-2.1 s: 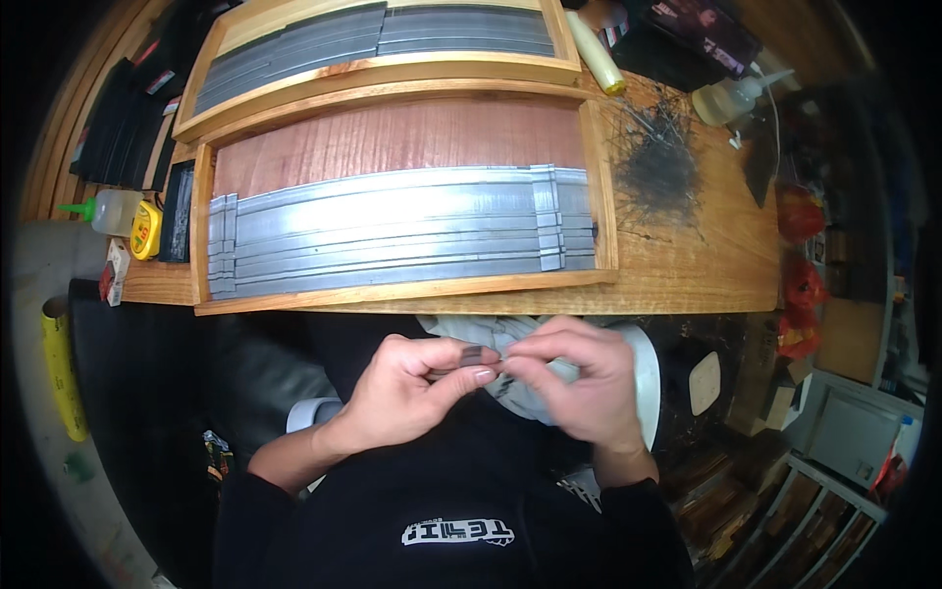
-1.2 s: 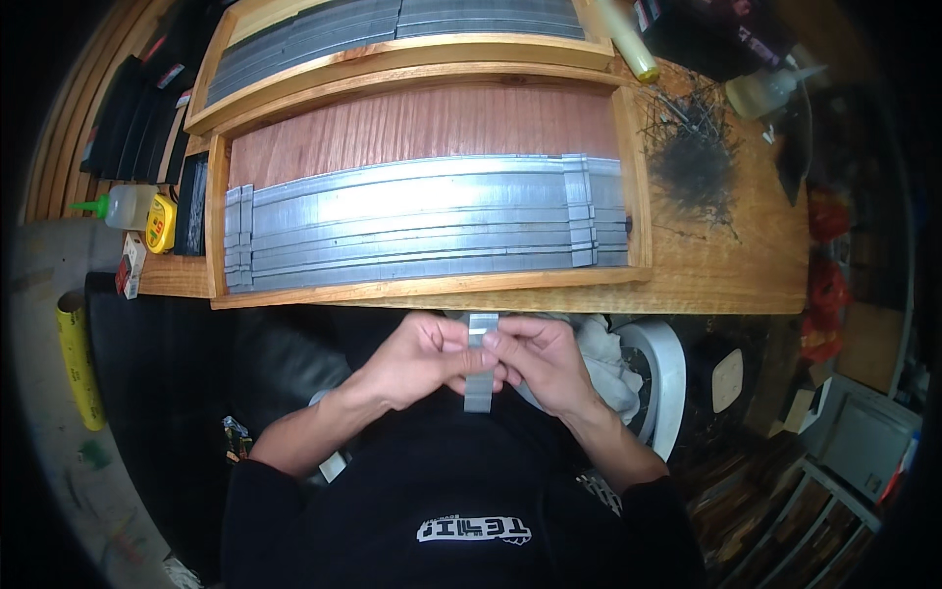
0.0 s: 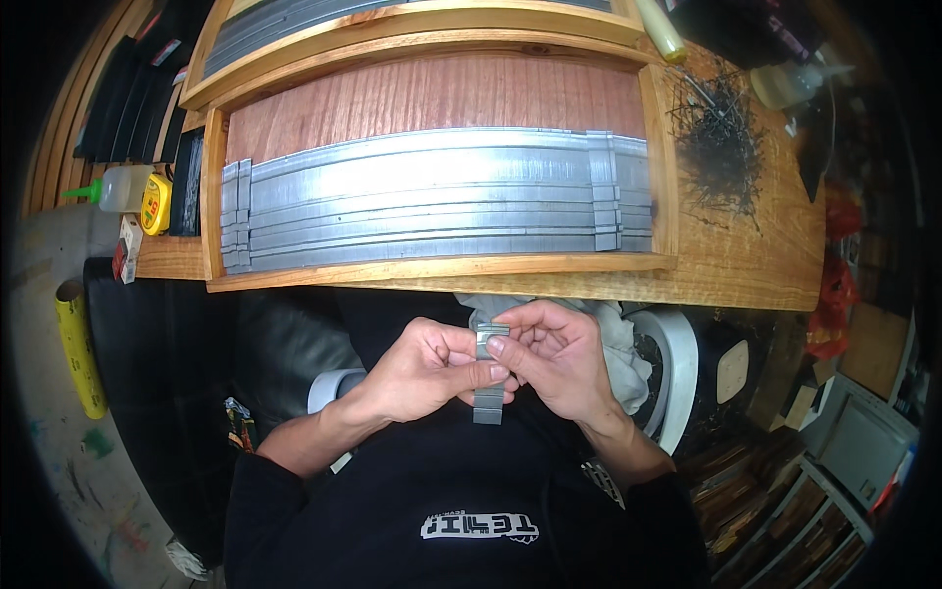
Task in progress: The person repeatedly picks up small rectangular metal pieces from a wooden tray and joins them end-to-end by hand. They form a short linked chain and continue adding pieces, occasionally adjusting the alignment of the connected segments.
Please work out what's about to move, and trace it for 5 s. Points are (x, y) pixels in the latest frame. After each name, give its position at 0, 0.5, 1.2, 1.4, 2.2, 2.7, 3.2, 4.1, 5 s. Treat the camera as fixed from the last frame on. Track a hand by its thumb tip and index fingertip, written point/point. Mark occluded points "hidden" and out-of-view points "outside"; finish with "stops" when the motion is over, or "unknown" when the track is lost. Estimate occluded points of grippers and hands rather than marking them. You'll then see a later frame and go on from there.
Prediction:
flat bundle of thin metal pieces: (490, 374) (490, 372) (498, 369) (462, 343) (501, 331) (505, 327) (498, 379) (492, 350) (486, 346)
left hand: (503, 369)/(516, 360) (503, 373)/(516, 363) (501, 367)/(511, 364) (482, 347)/(494, 337) (506, 328)/(533, 302) (503, 317)/(529, 294) (510, 385)/(524, 374) (501, 350)/(514, 344) (498, 340)/(510, 337)
right hand: (493, 343)/(492, 321) (502, 344)/(495, 330) (515, 337)/(507, 333) (652, 318)/(646, 310) (505, 346)/(506, 325) (505, 338)/(504, 320) (497, 356)/(493, 343) (493, 319)/(480, 319) (487, 314)/(478, 322)

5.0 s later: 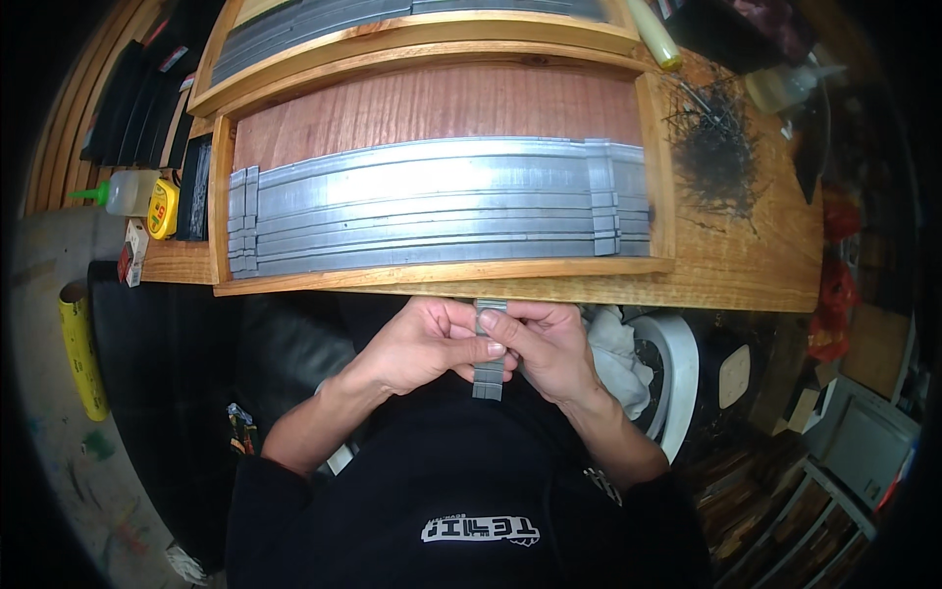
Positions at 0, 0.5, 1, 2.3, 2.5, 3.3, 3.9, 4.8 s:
flat bundle of thin metal pieces: (489, 350) (492, 373) (492, 382) (495, 377) (494, 379) (514, 370) (483, 340) (501, 389)
left hand: (501, 344)/(512, 341) (503, 374)/(515, 372) (502, 385)/(517, 376) (502, 376)/(518, 370) (500, 379)/(517, 371) (496, 364)/(508, 353) (507, 358)/(521, 337) (510, 387)/(523, 378)
right hand: (490, 319)/(481, 327) (486, 347)/(480, 337) (488, 359)/(483, 338) (495, 349)/(493, 326) (495, 351)/(488, 336) (533, 344)/(528, 335) (679, 322)/(681, 308) (497, 359)/(493, 343)

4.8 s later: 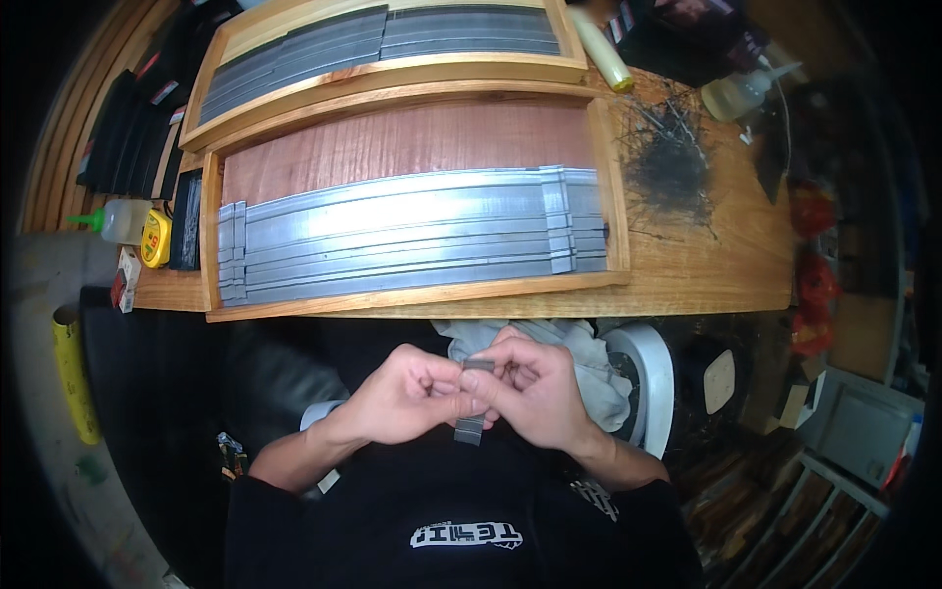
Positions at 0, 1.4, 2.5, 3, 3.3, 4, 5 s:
flat bundle of thin metal pieces: (474, 402) (464, 368) (461, 392) stops
left hand: (482, 400)/(495, 391) (473, 357)/(487, 354) (472, 390)/(488, 380) (471, 393)/(486, 385) stops
right hand: (468, 375)/(465, 360) (467, 340)/(457, 343) (470, 373)/(471, 347) (470, 374)/(469, 347) (466, 378)/(459, 354) (468, 378)/(461, 353) (473, 374)/(476, 355)

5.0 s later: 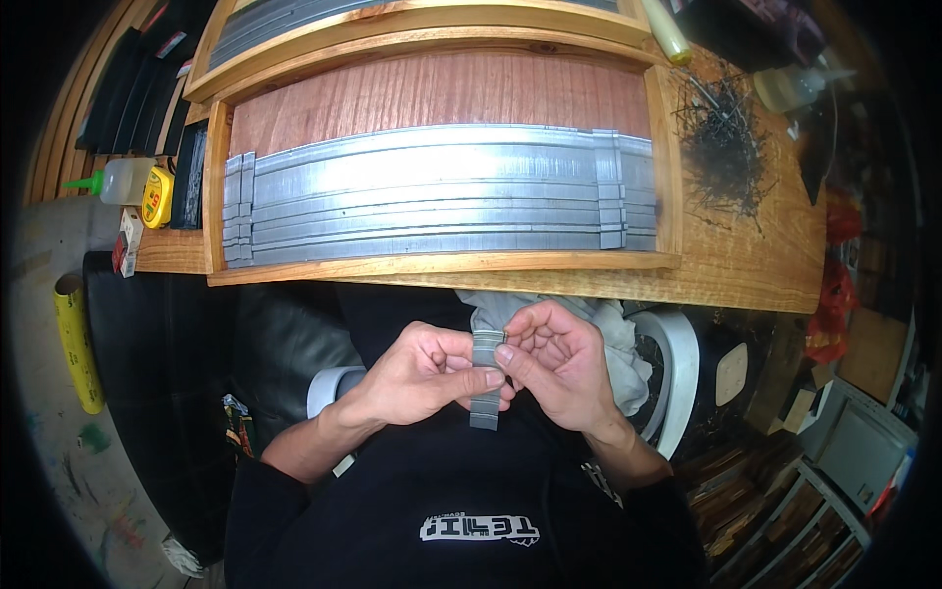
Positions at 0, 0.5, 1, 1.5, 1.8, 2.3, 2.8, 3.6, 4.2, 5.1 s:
flat bundle of thin metal pieces: (486, 378) (486, 378) (484, 375) (481, 372) (487, 371) (496, 349) (495, 328) (490, 360) (484, 373) (478, 369)
left hand: (498, 378)/(511, 372) (497, 377)/(513, 371) (497, 376)/(514, 367) (495, 369)/(510, 360) (499, 367)/(514, 361) (495, 365)/(505, 337) (489, 322)/(517, 293) (502, 356)/(513, 353) (493, 369)/(510, 362) (491, 368)/(505, 367)
right hand: (501, 352)/(506, 332) (501, 352)/(504, 332) (505, 351)/(500, 333) (574, 342)/(571, 336) (748, 289)/(751, 269) (505, 353)/(511, 337) (493, 330)/(495, 313) (493, 325)/(480, 323) (477, 346)/(470, 334) (473, 344)/(468, 335)

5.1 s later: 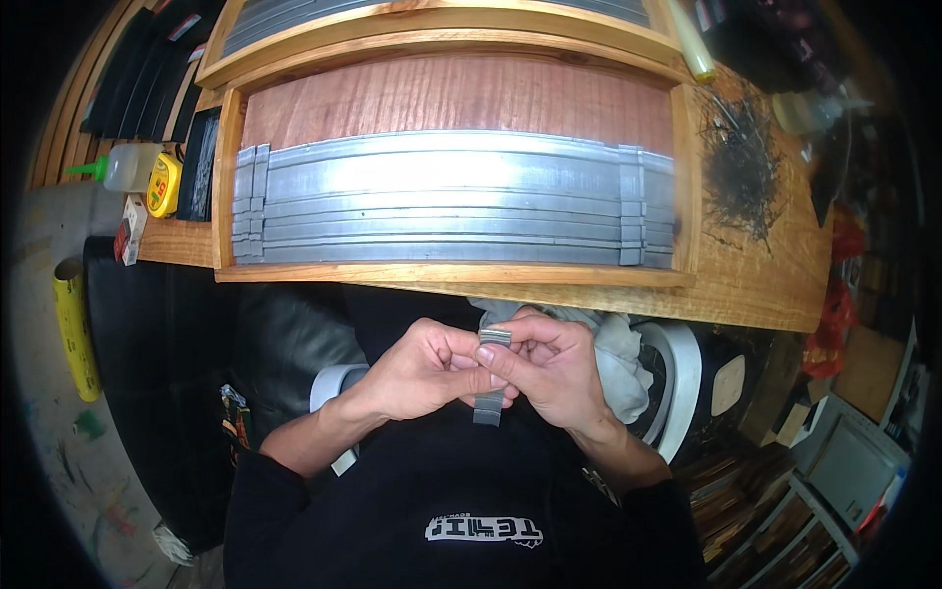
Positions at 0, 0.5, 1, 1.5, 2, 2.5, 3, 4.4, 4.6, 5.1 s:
flat bundle of thin metal pieces: (490, 375) (490, 376) (491, 379) (490, 381) (489, 381) (489, 381) (490, 381) (485, 352) (498, 355) (507, 339)
left hand: (504, 375)/(516, 375) (502, 382)/(516, 373) (502, 383)/(515, 374) (501, 382)/(516, 376) (502, 382)/(514, 377) (502, 382)/(514, 378) (502, 381)/(514, 378) (510, 351)/(523, 335) (525, 356)/(544, 337) (509, 329)/(532, 307)
right hand: (486, 351)/(481, 341) (485, 354)/(480, 337) (485, 355)/(481, 341) (486, 356)/(481, 341) (487, 356)/(485, 333) (495, 353)/(495, 330) (497, 353)/(497, 330) (781, 286)/(782, 283) (652, 349)/(659, 333) (513, 347)/(507, 324)

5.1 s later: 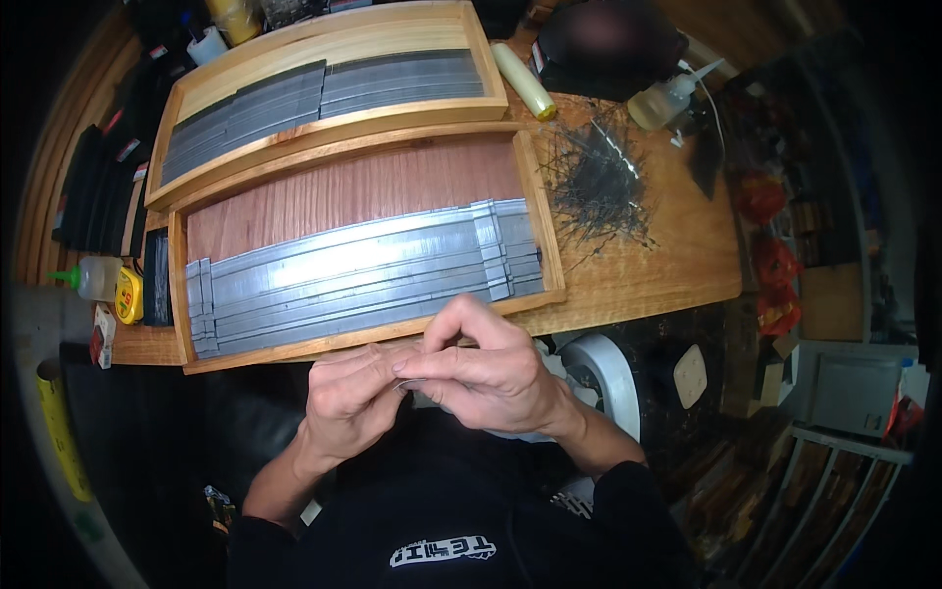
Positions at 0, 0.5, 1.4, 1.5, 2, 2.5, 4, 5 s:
flat bundle of thin metal pieces: (409, 383) (427, 407) (420, 417) (420, 420) (414, 424) stops
left hand: (415, 377)/(425, 354) (423, 422)/(429, 413) (432, 417)/(441, 413) (429, 417)/(440, 413) (424, 422)/(436, 415) stops
right hand: (416, 388)/(398, 368) (421, 404)/(417, 389) (412, 393)/(402, 386) (410, 397)/(400, 390) (404, 405)/(394, 390) (404, 404)/(394, 390) (404, 408)/(394, 394) (403, 412)/(394, 395)

